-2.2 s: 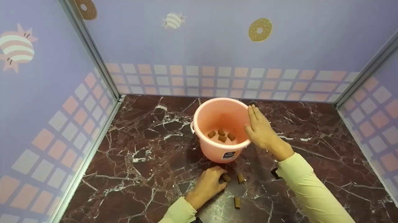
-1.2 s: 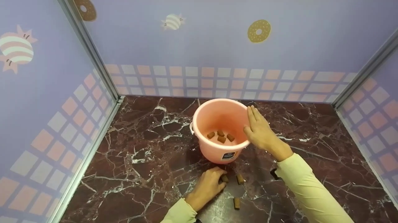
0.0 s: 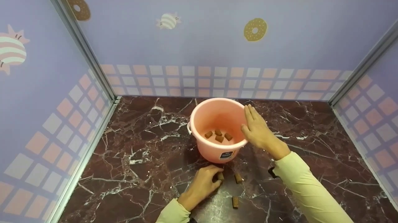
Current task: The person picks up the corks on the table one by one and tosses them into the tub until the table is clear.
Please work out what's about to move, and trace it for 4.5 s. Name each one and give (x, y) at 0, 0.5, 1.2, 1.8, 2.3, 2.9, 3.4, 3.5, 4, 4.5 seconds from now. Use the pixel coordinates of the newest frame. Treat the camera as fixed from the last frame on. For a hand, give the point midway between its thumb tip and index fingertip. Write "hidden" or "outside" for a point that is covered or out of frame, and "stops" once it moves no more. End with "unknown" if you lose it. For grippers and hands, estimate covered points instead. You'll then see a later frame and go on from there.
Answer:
brown cork: (220, 176) (222, 174) (221, 170) (222, 167) (222, 161) (220, 150) (218, 142) (217, 141) (215, 134) (214, 132)
left hand: (219, 173) (221, 170) (221, 166) (221, 164) (221, 158) (219, 148) (216, 140) (216, 138) (214, 133) (212, 129)

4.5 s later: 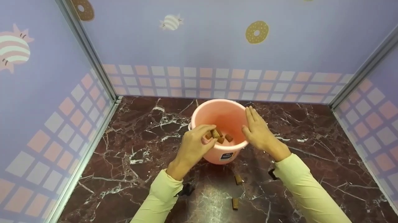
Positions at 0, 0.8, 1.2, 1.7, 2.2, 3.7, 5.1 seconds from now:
brown cork: (215, 133) (206, 137) stops
left hand: (213, 130) (213, 130) (214, 132) (216, 134) (220, 142) (233, 173) (237, 192)

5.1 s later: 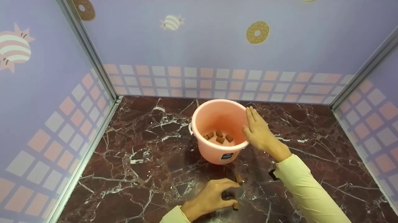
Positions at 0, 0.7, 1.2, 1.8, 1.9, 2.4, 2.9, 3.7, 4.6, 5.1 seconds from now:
brown cork: (236, 206) (236, 203) (236, 203) (236, 204) (236, 204) (236, 202) (233, 200) (231, 192) (231, 182) (232, 174)
left hand: (237, 192) (236, 200) (236, 203) (235, 202) (236, 201) (235, 201) (233, 198) (232, 188) (230, 178) (232, 170)

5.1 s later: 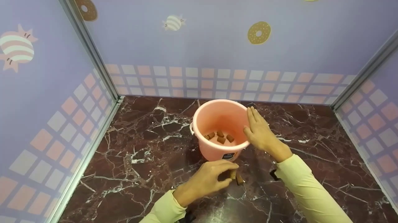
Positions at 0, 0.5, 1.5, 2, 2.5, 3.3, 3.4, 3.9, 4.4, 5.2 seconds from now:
brown cork: (233, 174) (234, 169) (230, 156) (226, 148) (223, 142) (221, 138) (220, 137) (219, 136) hidden hidden
left hand: (233, 170) (234, 165) (230, 152) (226, 145) (223, 140) (220, 136) (220, 136) (219, 134) (219, 135) (225, 142)

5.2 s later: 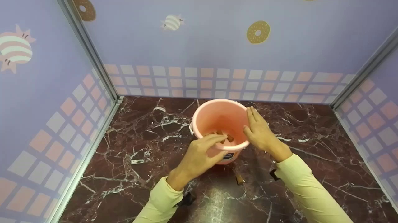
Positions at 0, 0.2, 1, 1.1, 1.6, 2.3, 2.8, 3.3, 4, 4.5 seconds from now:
left hand: (225, 142) (226, 145) (233, 155) (234, 157) (236, 162) (237, 166) (237, 166) (236, 167) (239, 171) (240, 176)

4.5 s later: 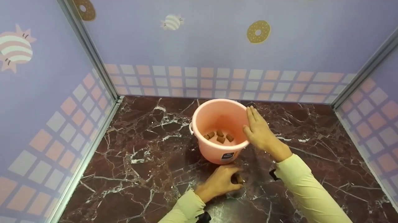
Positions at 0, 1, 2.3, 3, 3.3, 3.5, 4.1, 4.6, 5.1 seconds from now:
brown cork: (239, 179) (241, 178) (243, 179) (242, 180) (241, 179) (241, 178) (242, 176) (241, 175) (241, 170)
left hand: (240, 175) (242, 179) (240, 178) (241, 178) (241, 177) (239, 175) (239, 174) (239, 172) (239, 167)

